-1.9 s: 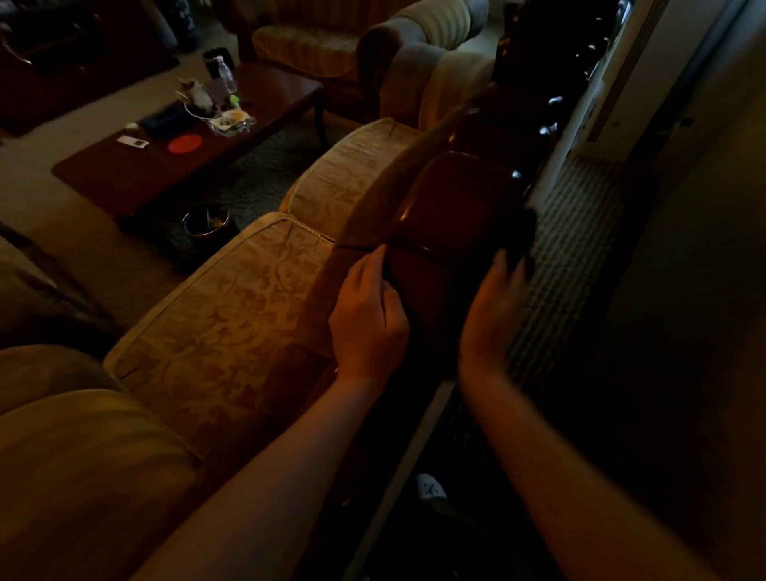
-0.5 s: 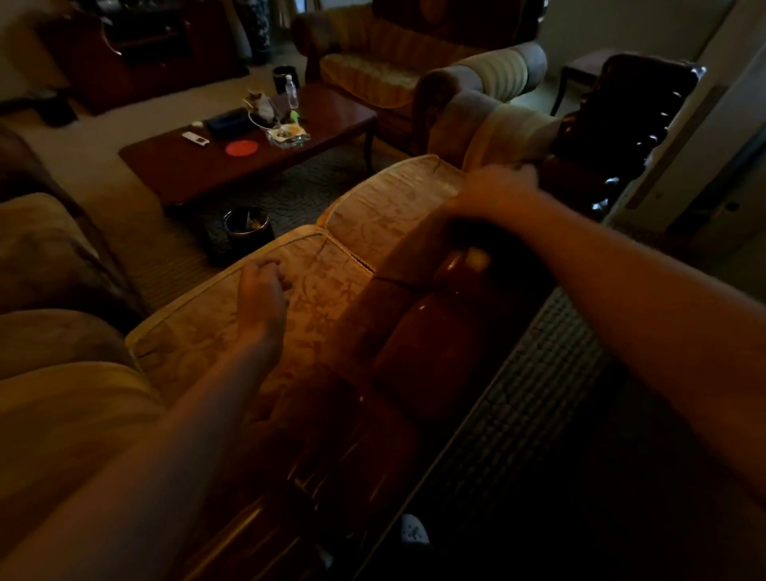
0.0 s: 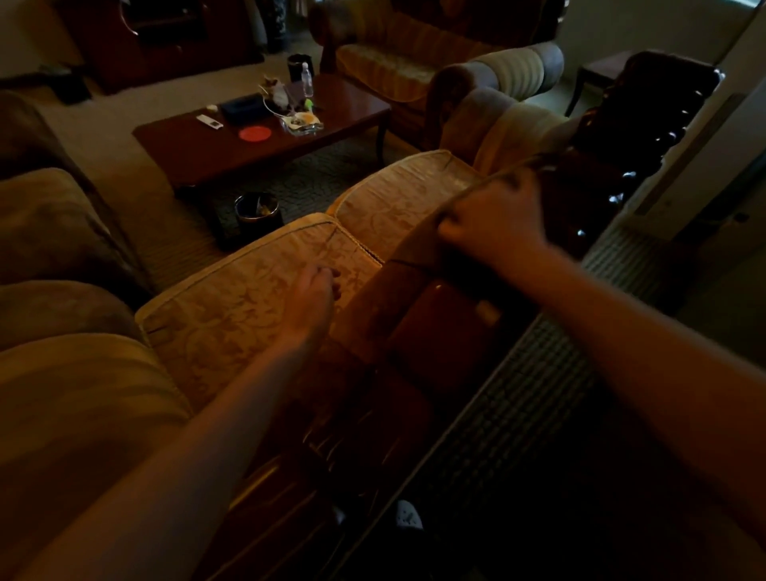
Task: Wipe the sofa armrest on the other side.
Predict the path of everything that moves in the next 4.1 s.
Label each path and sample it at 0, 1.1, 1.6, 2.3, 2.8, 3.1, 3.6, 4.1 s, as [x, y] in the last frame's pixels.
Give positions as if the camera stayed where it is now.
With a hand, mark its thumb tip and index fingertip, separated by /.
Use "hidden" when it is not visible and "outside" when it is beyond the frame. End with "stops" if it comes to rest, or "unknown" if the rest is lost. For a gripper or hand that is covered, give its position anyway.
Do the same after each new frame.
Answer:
dark cleaning cloth: [481, 266] [378, 392] [341, 424] [368, 402] [368, 393] [349, 430] [347, 380] [347, 429]
left hand: [324, 265]/[345, 272] [235, 431]/[240, 418] [238, 430]/[239, 410] [243, 430]/[243, 409] [250, 429]/[254, 423] [251, 429]/[256, 423] [248, 429]/[250, 417] [242, 429]/[249, 422]
right hand: [444, 219]/[462, 226] [312, 373]/[336, 350] [279, 408]/[302, 386] [314, 374]/[339, 367] [332, 363]/[356, 367] [336, 461]/[342, 432] [337, 398]/[338, 384] [283, 392]/[312, 386]

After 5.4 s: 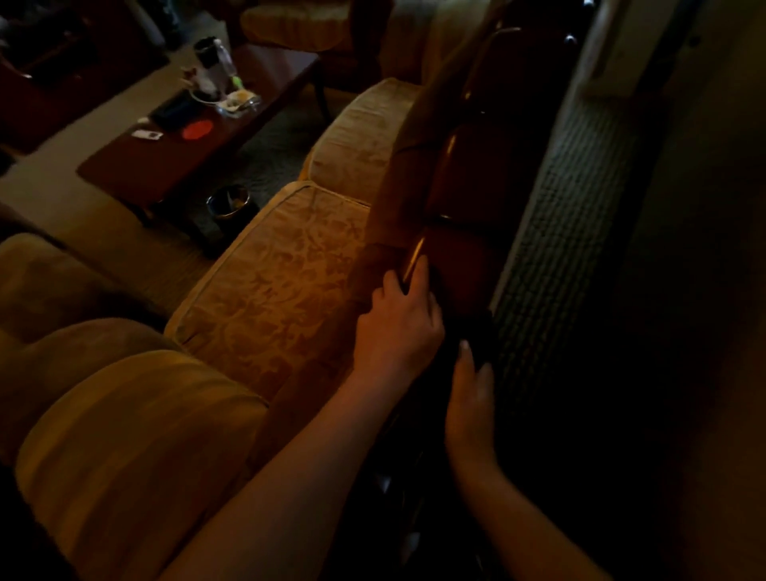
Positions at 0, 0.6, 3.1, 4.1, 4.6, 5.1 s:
dark cleaning cloth: [476, 341] [515, 258] [305, 388] [398, 297] [361, 343] [348, 380]
left hand: [433, 291]/[420, 249] [428, 286]/[418, 243] [266, 382]/[275, 381] [206, 394]/[236, 395] [245, 378]/[271, 386] [223, 434]/[231, 441]
right hand: [464, 346]/[471, 338] [513, 256]/[517, 254] [289, 457]/[316, 446] [339, 305]/[343, 295] [340, 326]/[372, 337] [320, 369]/[342, 373]

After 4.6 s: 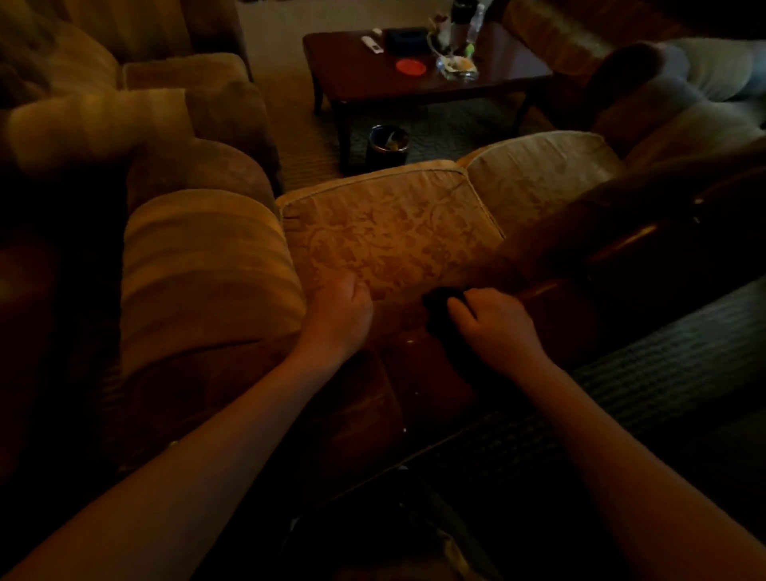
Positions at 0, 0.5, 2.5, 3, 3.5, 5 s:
dark cleaning cloth: [452, 317] [428, 334] hidden [251, 369] [242, 370] [253, 528]
left hand: [357, 275]/[365, 295] [317, 300]/[323, 308] [239, 354]/[252, 355] unknown
right hand: [448, 293]/[463, 320] [417, 310]/[426, 327] unknown

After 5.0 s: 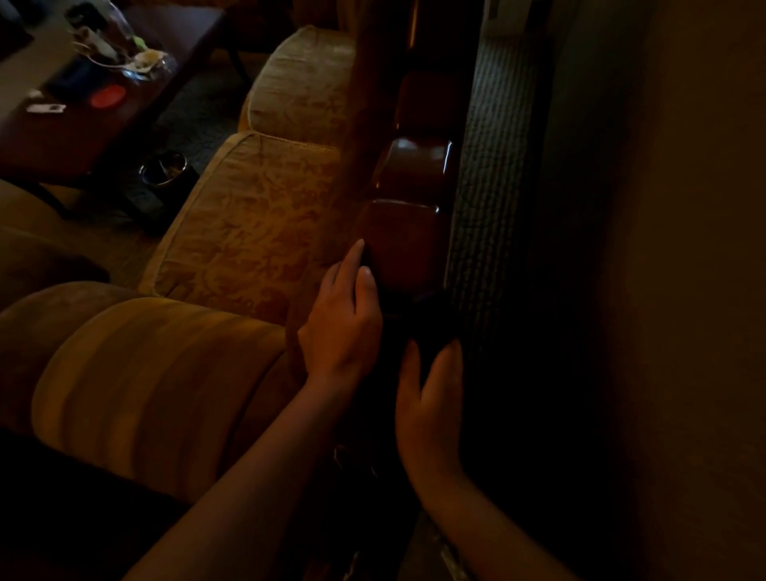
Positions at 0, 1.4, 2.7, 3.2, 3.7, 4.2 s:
dark cleaning cloth: [431, 329] [352, 280] [430, 396] [441, 446] [447, 455] [448, 421]
left hand: [363, 265]/[361, 232] [240, 325]/[264, 337] [401, 395]/[432, 370] [403, 402]/[423, 391] [401, 404]/[419, 392] [346, 298]/[355, 294]
right hand: [402, 335]/[426, 317] [326, 332]/[338, 319] [437, 385]/[461, 372] [438, 438]/[461, 440] [432, 430]/[449, 423] [404, 398]/[451, 384]

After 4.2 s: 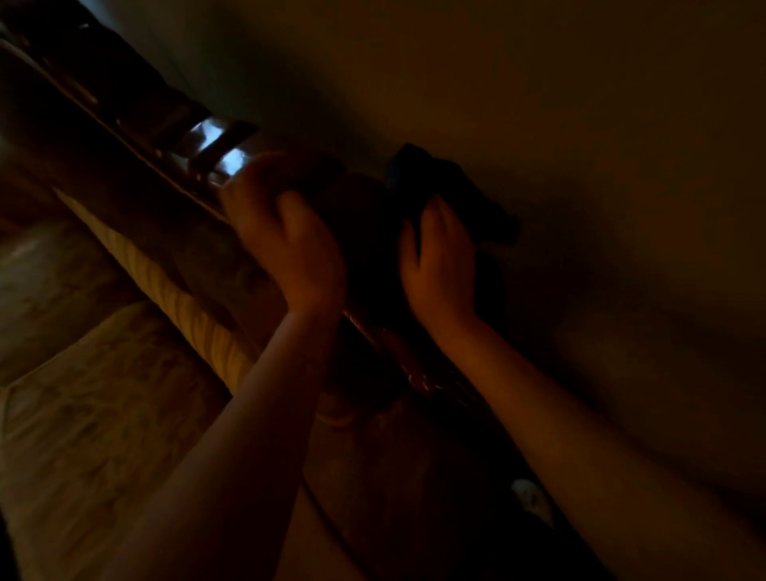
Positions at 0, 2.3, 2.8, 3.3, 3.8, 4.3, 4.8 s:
dark cleaning cloth: [440, 201] hidden [494, 260] [482, 288] [506, 299] [487, 305] [476, 316]

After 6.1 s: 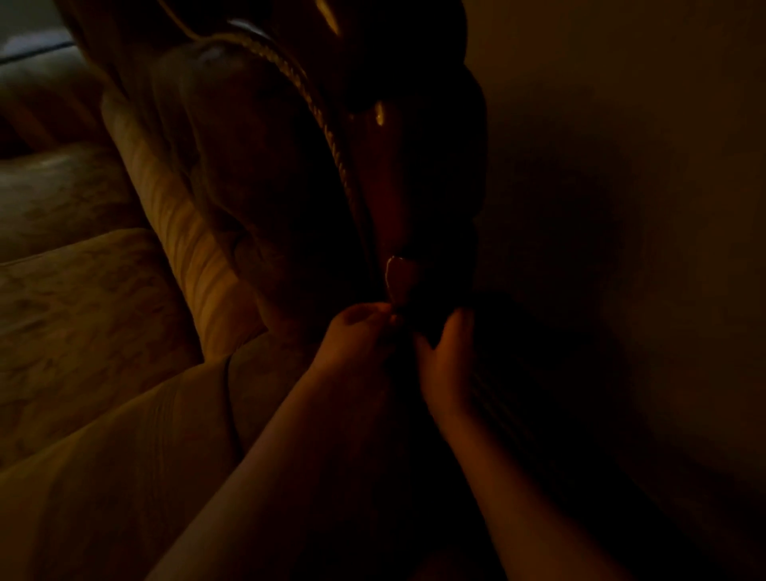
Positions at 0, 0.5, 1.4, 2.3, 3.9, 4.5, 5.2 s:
dark cleaning cloth: [440, 321] [403, 313] [414, 288] [426, 289] [469, 310] [496, 151] outside
left hand: [386, 313]/[395, 312] [323, 305]/[331, 303] [364, 265]/[344, 257] [379, 289]/[372, 267] [430, 355]/[444, 327] [349, 208]/[359, 205] outside
right hand: [405, 327]/[432, 294] [404, 354]/[409, 365] [398, 307]/[403, 314] [412, 312]/[414, 296] [454, 304]/[432, 293] [456, 182]/[435, 184] [289, 31]/outside

